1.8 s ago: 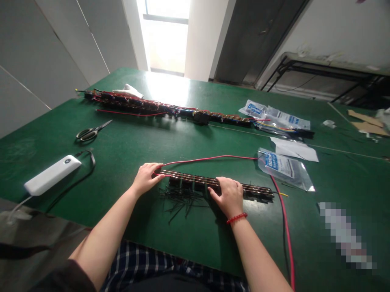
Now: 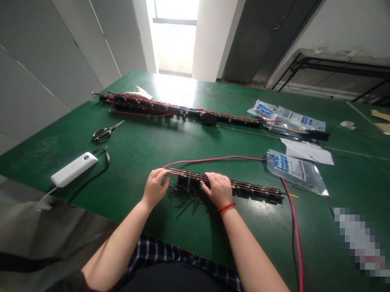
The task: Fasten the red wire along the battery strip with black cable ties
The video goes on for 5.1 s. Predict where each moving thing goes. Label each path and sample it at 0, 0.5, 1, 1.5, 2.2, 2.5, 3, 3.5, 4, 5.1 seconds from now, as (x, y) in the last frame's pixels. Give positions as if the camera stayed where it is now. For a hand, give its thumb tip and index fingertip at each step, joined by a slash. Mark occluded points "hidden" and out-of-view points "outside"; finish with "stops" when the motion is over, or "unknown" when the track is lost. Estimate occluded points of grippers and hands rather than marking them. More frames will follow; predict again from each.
black cable tie: hidden hidden (172, 188) (172, 186) (183, 190) (189, 202) (186, 205) (184, 202) (185, 204) (229, 197)
left hand: (167, 177)/(170, 171) (167, 186)/(171, 184) (168, 186)/(169, 187) (168, 186)/(169, 186) (176, 193)/(174, 194) (189, 203)/(188, 205) (186, 197)/(186, 198) (179, 190)/(177, 193) (177, 194)/(175, 197) (175, 173)/(174, 160)
right hand: (202, 180)/(205, 174) (202, 181)/(205, 174) (202, 181)/(205, 174) (202, 181)/(205, 174) (199, 188)/(198, 186) (189, 197)/(189, 201) (185, 208)/(185, 210) (187, 209)/(189, 205) (189, 205)/(191, 204) (234, 197)/(236, 197)

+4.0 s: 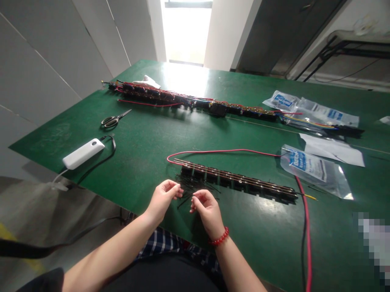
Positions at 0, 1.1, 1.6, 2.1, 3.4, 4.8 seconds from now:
short black battery strip: (235, 181) (234, 179) (232, 181) (231, 181) (226, 175) (229, 176)
long red wire: (276, 156) (274, 153) (272, 154) (272, 154) (272, 155) (276, 179)
black cable tie: (188, 195) (235, 192) (232, 191) (229, 191) hidden hidden
left hand: (180, 184)/(178, 188) (180, 164)/(179, 151) (181, 172)/(180, 157) (181, 172)/(181, 159) (181, 164)/(181, 158) (180, 163)/(181, 158)
right hand: (192, 197)/(194, 195) (241, 192)/(243, 193) (240, 191)/(242, 192) (240, 191)/(240, 193) (227, 163)/(224, 158) (224, 179)/(225, 172)

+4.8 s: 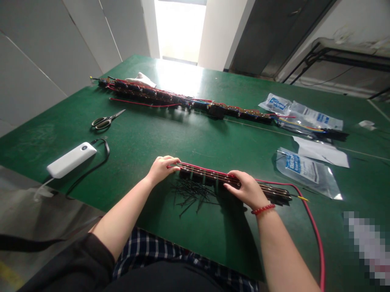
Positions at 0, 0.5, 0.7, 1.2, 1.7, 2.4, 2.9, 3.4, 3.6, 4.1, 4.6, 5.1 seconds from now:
short black battery strip: (230, 181) (230, 181) (229, 181) (231, 183) (230, 185) (231, 183) (232, 185) (231, 185) (231, 185) (232, 188) stops
long red wire: (275, 183) (277, 183) (277, 184) (280, 185) (282, 190) stops
black cable tie: hidden hidden hidden hidden hidden hidden hidden (214, 196) (215, 197) (221, 195) (229, 198) (233, 198)
left hand: (179, 168)/(180, 162) (179, 167)/(180, 160) (181, 168)/(181, 158) (186, 172)/(185, 158) (184, 171)/(183, 163) (184, 171)/(183, 163) (185, 172)/(184, 163) (185, 172)/(184, 162) (185, 173)/(184, 162) (187, 177)/(185, 162) (184, 180)/(182, 162) (182, 179)/(184, 165)
right hand: (225, 184)/(227, 177) (223, 182)/(221, 174) (222, 182)/(221, 174) (222, 183)/(222, 174) (221, 185)/(223, 175) (234, 187)/(236, 179) (233, 191)/(229, 188) (224, 199)/(222, 199) (224, 199)/(223, 200) (230, 198)/(230, 197) (236, 203)/(240, 200) (240, 201)/(243, 201)

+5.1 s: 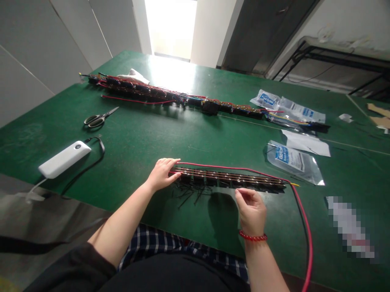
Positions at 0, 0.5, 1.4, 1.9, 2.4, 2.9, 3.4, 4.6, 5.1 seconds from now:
black cable tie: (229, 188) (211, 181) (180, 174) (178, 171) stops
left hand: (180, 173)/(181, 160) (180, 174)/(181, 165) (180, 174)/(181, 164) (178, 173)/(181, 164) (178, 173)/(181, 161) (168, 163)/(170, 160) (170, 162)/(172, 163) (175, 174)/(176, 165) (175, 175)/(176, 165)
right hand: (235, 191)/(238, 190) (217, 182)/(219, 183) (184, 175)/(184, 179) (181, 172)/(181, 175) (182, 173)/(183, 176) (183, 173)/(182, 176) stops

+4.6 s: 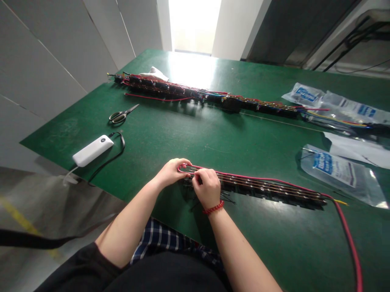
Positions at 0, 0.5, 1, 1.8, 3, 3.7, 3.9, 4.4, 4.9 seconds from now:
left hand: (189, 174)/(191, 165) (190, 175)/(191, 165) (190, 166)/(192, 164) (191, 164)/(187, 159) (187, 165)/(191, 166) (187, 165)/(192, 167) (187, 166)/(191, 167) stops

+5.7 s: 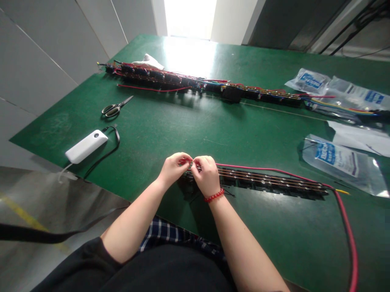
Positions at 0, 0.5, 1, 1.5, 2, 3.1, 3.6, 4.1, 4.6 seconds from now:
right hand: (195, 163)/(193, 164) (195, 163)/(194, 165) (195, 162)/(193, 163) (191, 171)/(195, 162) stops

